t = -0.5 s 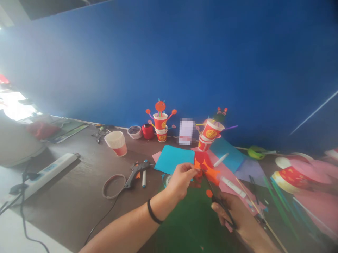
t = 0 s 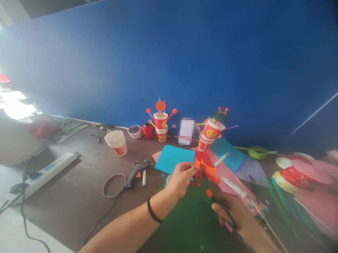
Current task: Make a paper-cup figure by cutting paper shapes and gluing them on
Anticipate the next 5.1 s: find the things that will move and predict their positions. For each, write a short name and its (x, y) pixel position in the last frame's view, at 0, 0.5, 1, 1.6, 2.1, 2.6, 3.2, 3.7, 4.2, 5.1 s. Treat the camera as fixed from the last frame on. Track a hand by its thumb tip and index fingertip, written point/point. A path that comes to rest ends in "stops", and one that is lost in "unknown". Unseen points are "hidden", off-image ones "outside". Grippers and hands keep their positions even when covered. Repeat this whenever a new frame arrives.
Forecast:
orange paper sheet with cutouts: (209, 171) (211, 175) (211, 176) (209, 175) (208, 175) (202, 167) (202, 166) (203, 166) (204, 168) (204, 169)
left hand: (200, 168)/(197, 172) (206, 173)/(203, 175) (205, 173)/(202, 175) (205, 173)/(202, 175) (204, 172)/(201, 174) (204, 172)/(200, 174) stops

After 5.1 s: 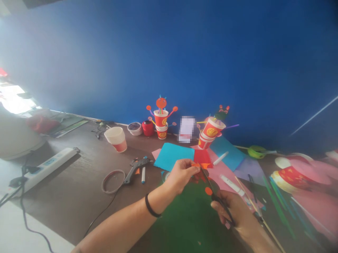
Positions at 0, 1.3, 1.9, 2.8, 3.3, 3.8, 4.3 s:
orange paper sheet with cutouts: (203, 167) (199, 170) (199, 171) (195, 178) (191, 179) stops

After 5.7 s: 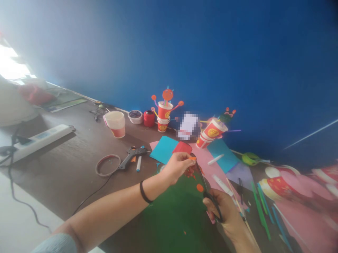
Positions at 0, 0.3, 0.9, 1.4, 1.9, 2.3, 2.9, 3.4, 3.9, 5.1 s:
small orange paper circle: (193, 159) (194, 161) (194, 162) (193, 160) (195, 163) (195, 163) (194, 162) (193, 162) (193, 163) (195, 167)
left hand: (195, 162)/(193, 164) (196, 164)/(194, 166) (196, 164)/(194, 166) (196, 163)/(194, 165) (196, 164)/(195, 166) (197, 164)/(195, 167) (197, 164)/(194, 166) (197, 163)/(194, 165) (196, 164)/(194, 166) (198, 170)/(196, 171)
right hand: (200, 197)/(206, 203) (201, 198)/(207, 204) (202, 196)/(207, 204) (202, 197)/(208, 205) (202, 197)/(206, 204) (202, 197)/(207, 204) (201, 197)/(206, 204) (201, 198)/(207, 205) (201, 199)/(206, 203) (203, 200)/(212, 207)

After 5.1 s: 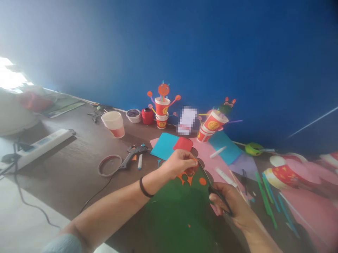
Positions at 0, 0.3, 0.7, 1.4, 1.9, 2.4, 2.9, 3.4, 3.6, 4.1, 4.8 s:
black-handled scissors: (212, 188) (212, 188) (217, 179) (215, 190) (215, 193) (216, 193) (216, 193) (218, 185) (219, 180) (209, 185) (209, 184)
small orange paper circle: (195, 162) (196, 161) (195, 154) hidden hidden hidden hidden hidden (197, 158) (199, 161) (199, 161)
left hand: (199, 164)/(196, 166) (200, 162)/(196, 164) (197, 154)/(197, 158) (202, 172)/(200, 172) (200, 173)/(197, 174) (200, 174)/(197, 175) (200, 175)/(196, 176) (200, 168)/(198, 169) (199, 159)/(198, 161) (202, 164)/(198, 165) (205, 164)/(198, 166)
right hand: (204, 194)/(215, 200) (207, 191)/(213, 199) (214, 183)/(214, 195) (208, 197)/(217, 203) (209, 200)/(221, 205) (209, 203)/(222, 205) (211, 200)/(222, 207) (211, 193)/(220, 199) (214, 186)/(217, 196) (204, 189)/(206, 193) (203, 187)/(207, 195)

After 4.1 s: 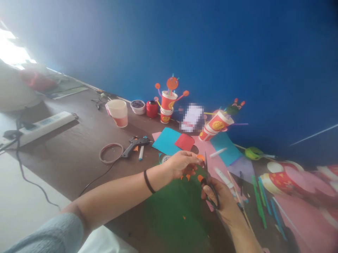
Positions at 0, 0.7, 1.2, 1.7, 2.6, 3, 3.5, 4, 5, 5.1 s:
black-handled scissors: (208, 181) (208, 180) (207, 181) (207, 179) (213, 177) (220, 174) (225, 173) (228, 172) (215, 175) (213, 175)
small orange paper circle: (201, 158) (201, 158) (201, 159) (200, 158) (200, 161) (181, 185) (183, 184) hidden hidden hidden
small orange paper circle: (201, 179) (201, 179) (201, 179) (201, 179) (201, 179) (201, 179) (201, 179) (202, 177) (206, 160) (203, 161)
left hand: (204, 161)/(200, 161) (207, 161)/(200, 162) (206, 160)/(201, 163) (205, 160)/(201, 163) (202, 162)/(200, 165) (181, 184)/(182, 179) (181, 186)/(183, 179) (201, 178)/(201, 173) (212, 161)/(207, 162) (207, 161)/(203, 162)
right hand: (203, 185)/(203, 189) (202, 183)/(205, 190) (200, 185)/(205, 190) (199, 185)/(205, 191) (205, 179)/(210, 189) (213, 174)/(214, 184) (217, 174)/(218, 183) (221, 172)/(221, 180) (212, 178)/(209, 188) (209, 180)/(207, 189)

